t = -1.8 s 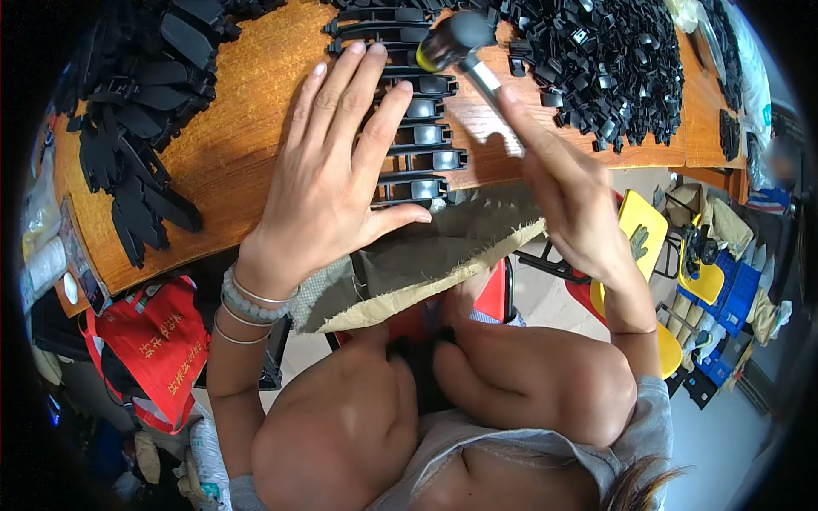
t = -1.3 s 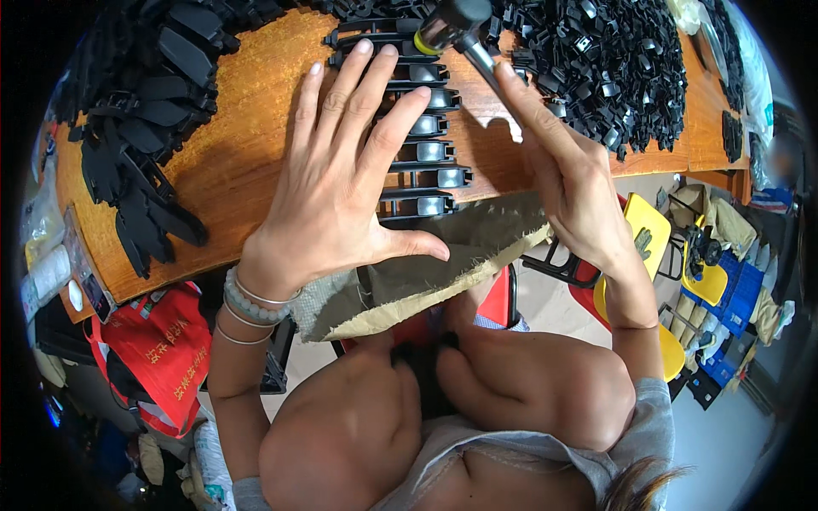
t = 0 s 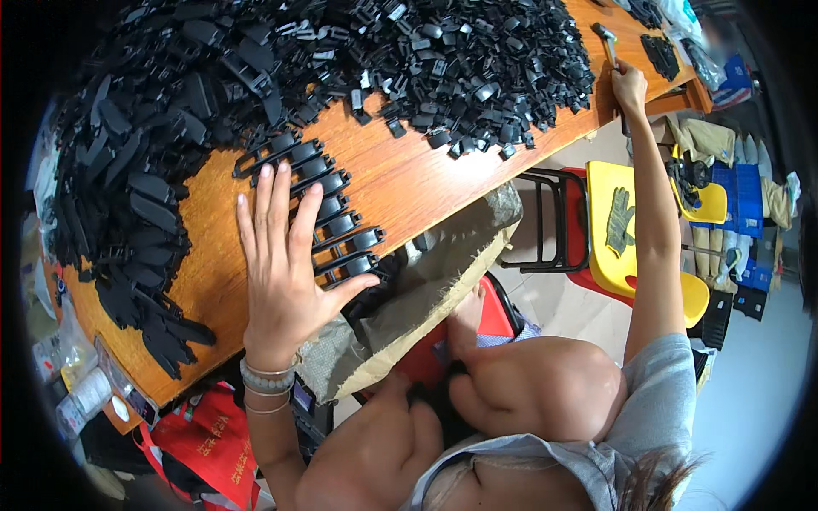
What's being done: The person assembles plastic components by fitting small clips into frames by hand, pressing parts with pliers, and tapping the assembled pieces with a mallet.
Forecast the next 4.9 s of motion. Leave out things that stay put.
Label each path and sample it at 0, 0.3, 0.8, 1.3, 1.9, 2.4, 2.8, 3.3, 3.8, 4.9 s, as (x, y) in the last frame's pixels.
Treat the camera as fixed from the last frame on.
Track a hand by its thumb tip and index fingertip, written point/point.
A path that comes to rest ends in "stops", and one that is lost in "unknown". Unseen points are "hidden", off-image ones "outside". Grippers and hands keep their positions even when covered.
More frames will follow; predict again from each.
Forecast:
row of black plastic frames: (314, 204) (314, 204) (311, 203) (301, 205) (296, 212) (293, 206) stops
small black plastic clip: hidden hidden hidden hidden (354, 112) (341, 245) (337, 271) (339, 265) stops
right hand: (614, 66)/(617, 55) (423, 270)/(390, 244) (392, 257)/(360, 239) (373, 182)/(353, 147) (372, 106)/(356, 92) (361, 244)/(342, 231) (374, 276)/(359, 267) (374, 273)/(360, 259) (302, 107)/(300, 88) (345, 241)/(342, 236)

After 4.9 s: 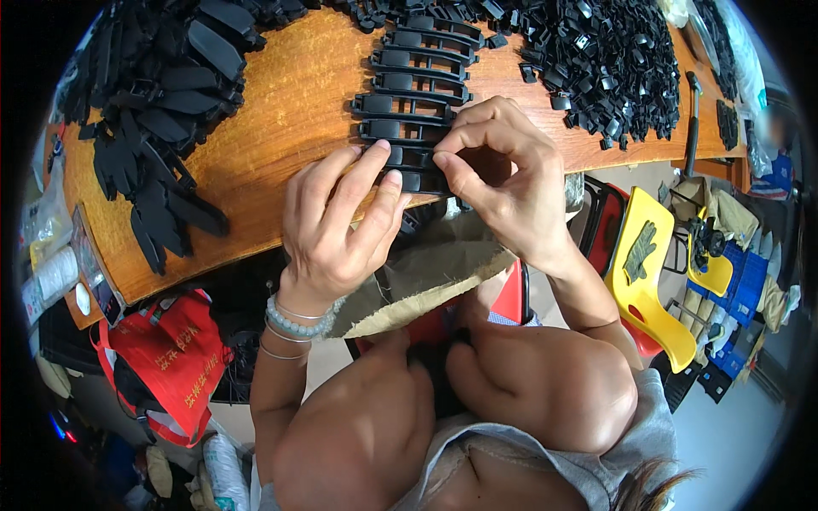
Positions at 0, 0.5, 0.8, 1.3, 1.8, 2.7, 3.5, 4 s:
small black plastic clip: hidden hidden (521, 25) (426, 126) (430, 132) stops
small black plastic clip: hidden hidden hidden hidden hidden (482, 62) (508, 106) (438, 110)
left hand: (397, 195)/(393, 179) (396, 192)/(394, 173) (389, 196)/(389, 179) (392, 189)/(393, 170) (392, 193)/(388, 177) (389, 193)/(389, 174) (395, 188)/(397, 144) (394, 187)/(406, 140)
right hand: (444, 158)/(443, 152) (444, 148)/(450, 137) (497, 26)/(502, 13) (450, 144)/(454, 126) (457, 100)/(459, 85) (487, 73)/(484, 46) (521, 122)/(517, 92) (445, 128)/(457, 117)

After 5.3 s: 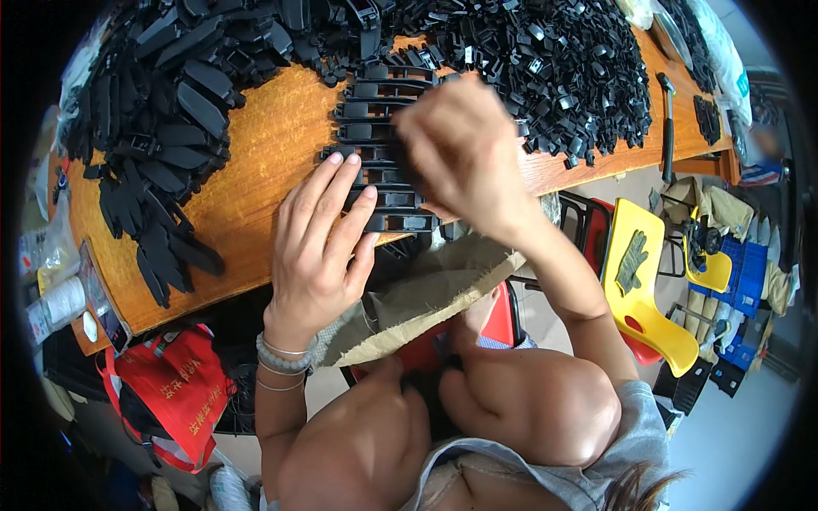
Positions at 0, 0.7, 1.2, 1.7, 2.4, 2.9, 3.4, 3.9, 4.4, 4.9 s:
small black plastic clip: hidden hidden (413, 123) (396, 129) stops
small black plastic clip: hidden hidden hidden hidden hidden hidden (405, 51) (412, 114) (396, 113) (397, 113)
left hand: (359, 230)/(368, 190) (365, 232)/(370, 190) (367, 229)/(372, 187) (369, 229)/(373, 188) (366, 230)/(372, 187) (364, 230)/(370, 187) (413, 237)/(402, 139) (412, 240)/(390, 135) stops
right hand: (412, 126)/(409, 111) (419, 48)/(426, 48) (427, 125)/(427, 111) (412, 141)/(413, 128) (412, 144)/(399, 132) (414, 44)/(435, 41) (428, 48)/(443, 42) (412, 123)/(422, 106) (408, 127)/(406, 114) (445, 52)/(456, 48)

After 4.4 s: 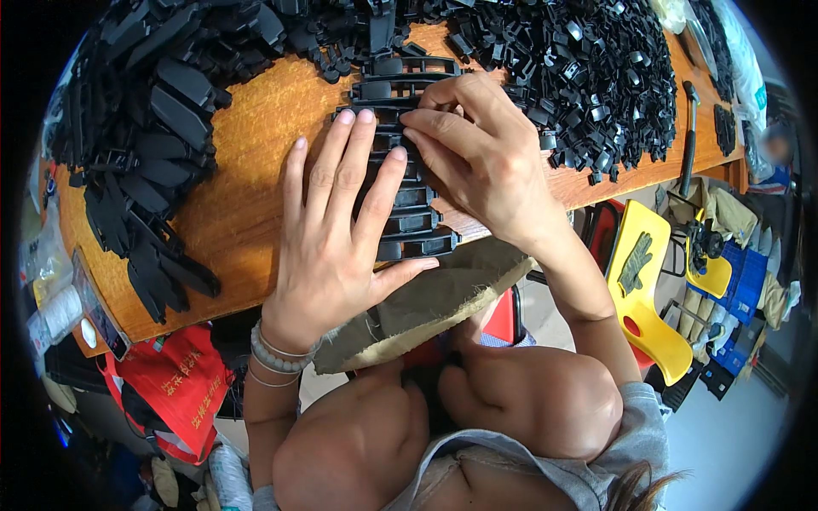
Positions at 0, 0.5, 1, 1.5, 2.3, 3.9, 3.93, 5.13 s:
small black plastic clip: hidden (475, 38) (472, 55) (472, 81) (409, 89) (421, 93) stops
small black plastic clip: hidden hidden hidden hidden hidden (457, 33) (464, 34) (428, 63)
left hand: (422, 260)/(398, 147) (417, 259)/(397, 145) (417, 260)/(393, 145) (420, 260)/(392, 144) (434, 265)/(420, 132) (439, 260)/(429, 132) (439, 259)/(429, 131) (440, 264)/(425, 136)
right hand: (418, 131)/(417, 118) (464, 41)/(477, 37) (484, 29)/(478, 49) (477, 85)/(466, 61) (432, 81)/(430, 71) (462, 41)/(463, 26) (462, 43)/(464, 26) (450, 80)/(444, 64)

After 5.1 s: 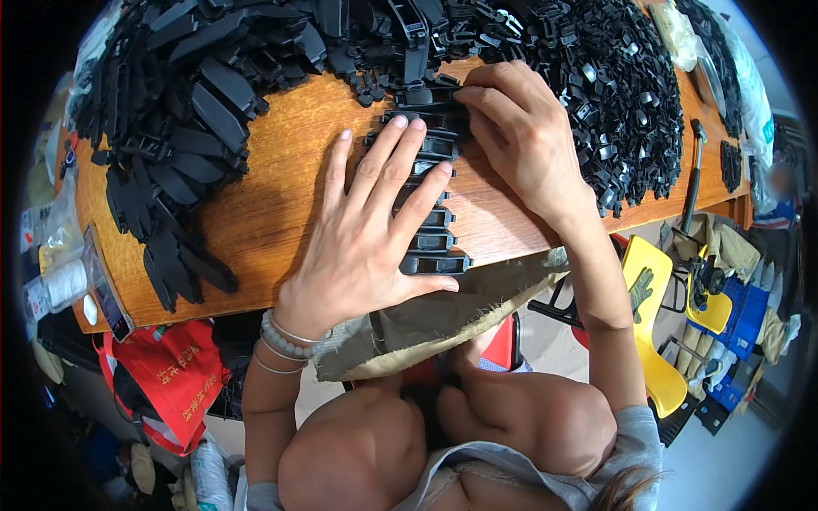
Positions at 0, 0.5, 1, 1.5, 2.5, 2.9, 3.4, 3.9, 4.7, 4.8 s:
long flat black plastic piece: hidden hidden hidden (393, 6) (480, 235) (473, 265) (471, 272) (446, 259) (458, 270) (453, 261)
left hand: (449, 283)/(446, 165) (450, 283)/(447, 166) (449, 284)/(446, 168) (391, 177)/(360, 95) (441, 240)/(455, 200) (406, 284)/(408, 263) (422, 283)/(419, 268) (416, 277)/(410, 282) (415, 290)/(413, 278) (408, 288)/(410, 272)
right hand: (473, 115)/(469, 100) (460, 153)/(452, 126) (393, 40)/(414, 23) (422, 42)/(440, 32) (678, 125)/(599, 247) (651, 233)/(555, 294) (646, 282)/(546, 322) (545, 269)/(516, 290) (601, 348)/(511, 340) (601, 324)/(512, 333)

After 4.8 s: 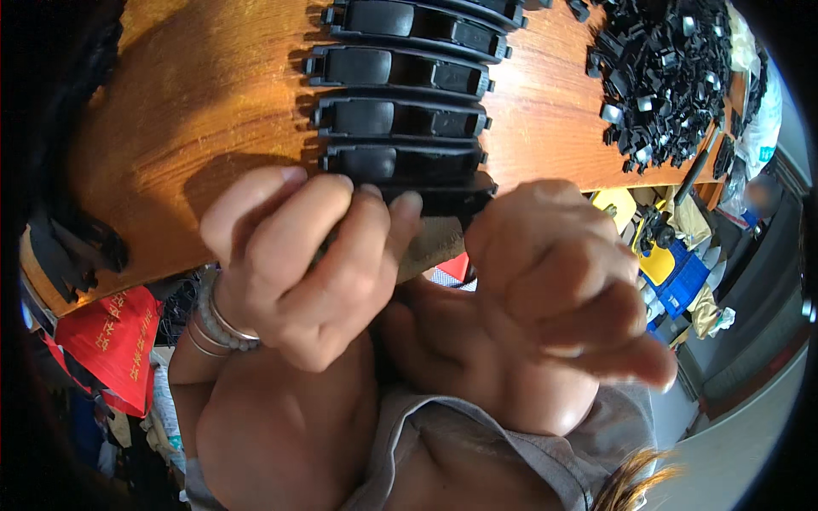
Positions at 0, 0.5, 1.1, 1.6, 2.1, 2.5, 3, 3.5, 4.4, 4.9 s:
long flat black plastic piece: (476, 211) (469, 191) (474, 157) (488, 104) (553, 95) (506, 63) (526, 20) (501, 11) outside outside
left hand: (386, 230)/(395, 209) (401, 214)/(396, 204) (398, 215)/(393, 203) (406, 205)/(381, 207) (430, 234)/(413, 192) (462, 236)/(433, 144) (456, 232)/(427, 75) (445, 214)/(398, 86) (472, 216)/(478, 57) (485, 235)/(498, 50)
right hand: (674, 384)/(548, 338) (726, 298)/(576, 309) (751, 254)/(607, 269) (790, 174)/(632, 215) unknown

